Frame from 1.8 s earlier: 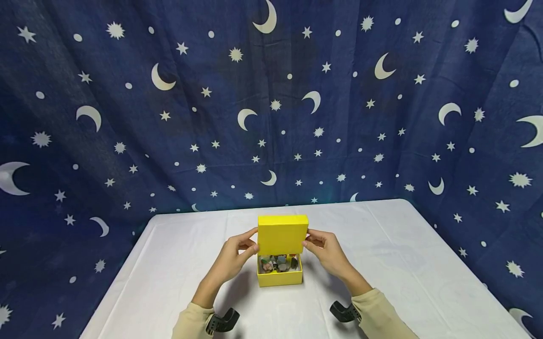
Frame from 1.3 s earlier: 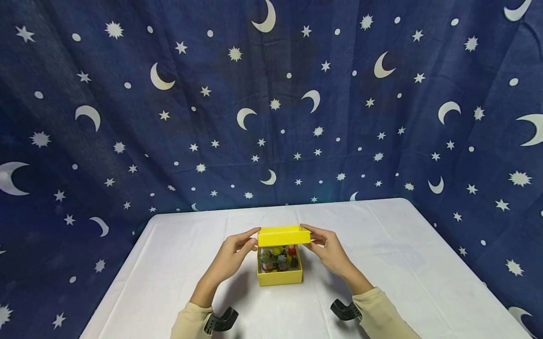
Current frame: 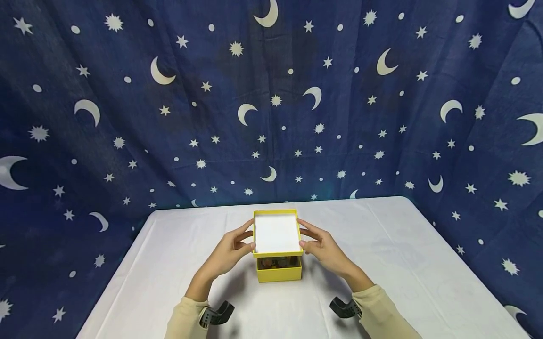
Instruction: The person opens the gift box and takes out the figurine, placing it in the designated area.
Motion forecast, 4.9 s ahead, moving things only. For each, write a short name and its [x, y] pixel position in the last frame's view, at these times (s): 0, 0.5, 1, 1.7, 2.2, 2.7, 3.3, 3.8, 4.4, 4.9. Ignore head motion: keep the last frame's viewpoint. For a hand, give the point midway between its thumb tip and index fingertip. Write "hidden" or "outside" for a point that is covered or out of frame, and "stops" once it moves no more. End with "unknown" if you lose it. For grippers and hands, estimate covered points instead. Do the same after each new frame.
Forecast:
yellow box lid with white inside: [277, 234] [274, 231] [264, 231] [243, 239] [231, 244] [216, 250] [202, 257] [201, 267] [202, 272] [202, 272]
left hand: [256, 232] [254, 231] [242, 232] [221, 240] [207, 245] [194, 251] [181, 259] [180, 267] [180, 273] [182, 274]
right hand: [300, 231] [298, 230] [287, 230] [268, 240] [256, 246] [239, 253] [222, 261] [221, 269] [221, 273] [221, 274]

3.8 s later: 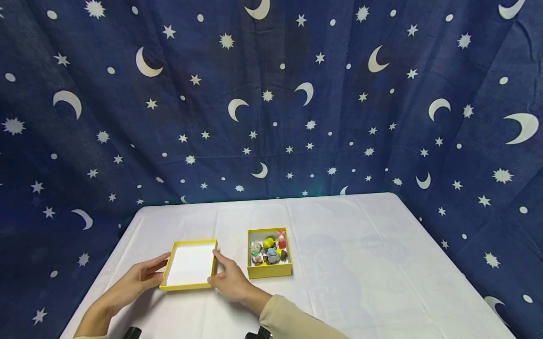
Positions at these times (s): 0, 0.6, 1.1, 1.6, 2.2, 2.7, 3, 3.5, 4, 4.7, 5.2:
left hand: [169, 266] [169, 271] [171, 273] [170, 272] [169, 265] [166, 259] [168, 256] [177, 251] [193, 243] [218, 232] [235, 227]
right hand: [211, 267] [211, 271] [211, 272] [211, 271] [213, 266] [209, 265] [211, 262] [221, 257] [235, 248] [261, 231] [276, 224]

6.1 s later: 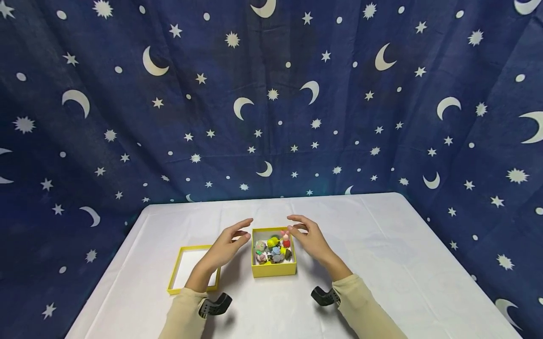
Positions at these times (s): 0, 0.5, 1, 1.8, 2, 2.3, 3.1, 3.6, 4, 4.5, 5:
small light blue figurine: [276, 252] [276, 252] [276, 252] [276, 252] [275, 253] [275, 254] [281, 234] [286, 224] [289, 222] [299, 219] [302, 212]
left hand: [254, 228] [257, 236] [257, 240] stops
right hand: [289, 223] [282, 233] [278, 246] unknown

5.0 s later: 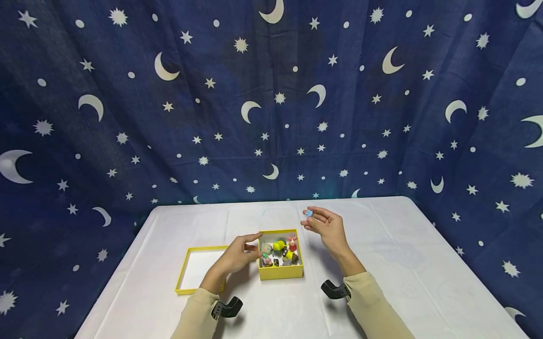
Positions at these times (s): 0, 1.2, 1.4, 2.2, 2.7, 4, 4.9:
small light blue figurine: [309, 214] [320, 212] [321, 214] [316, 228] [316, 234] stops
right hand: [309, 214] [321, 213] [322, 215] [318, 230] [318, 237] [318, 225] [282, 235]

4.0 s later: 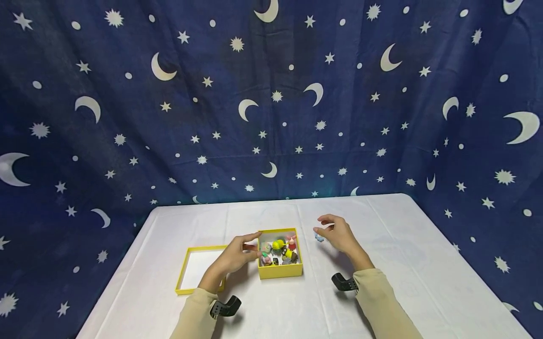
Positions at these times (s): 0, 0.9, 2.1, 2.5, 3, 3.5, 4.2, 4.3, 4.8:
pink, white and green figurine: [266, 259] [266, 259] [264, 256] [264, 255] [265, 247] [273, 232] [281, 222] stops
right hand: [318, 226] [282, 236] [265, 258] [266, 259] [270, 248] [280, 229] [286, 218] [286, 219] [288, 215]

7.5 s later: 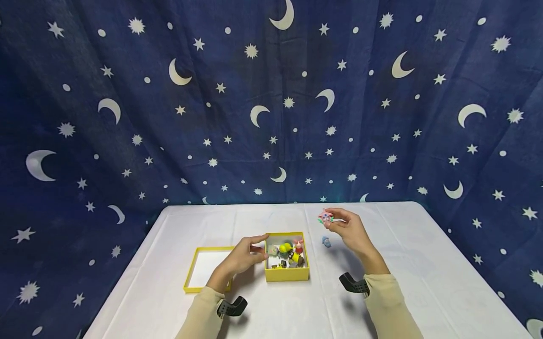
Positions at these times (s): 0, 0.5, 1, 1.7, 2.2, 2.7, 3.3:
pink, white and green figurine: [326, 218] [329, 222] [332, 224] [337, 232] [336, 238] stops
right hand: [327, 218] [331, 221] [333, 223] [339, 231] [340, 238] [340, 240] [342, 234]

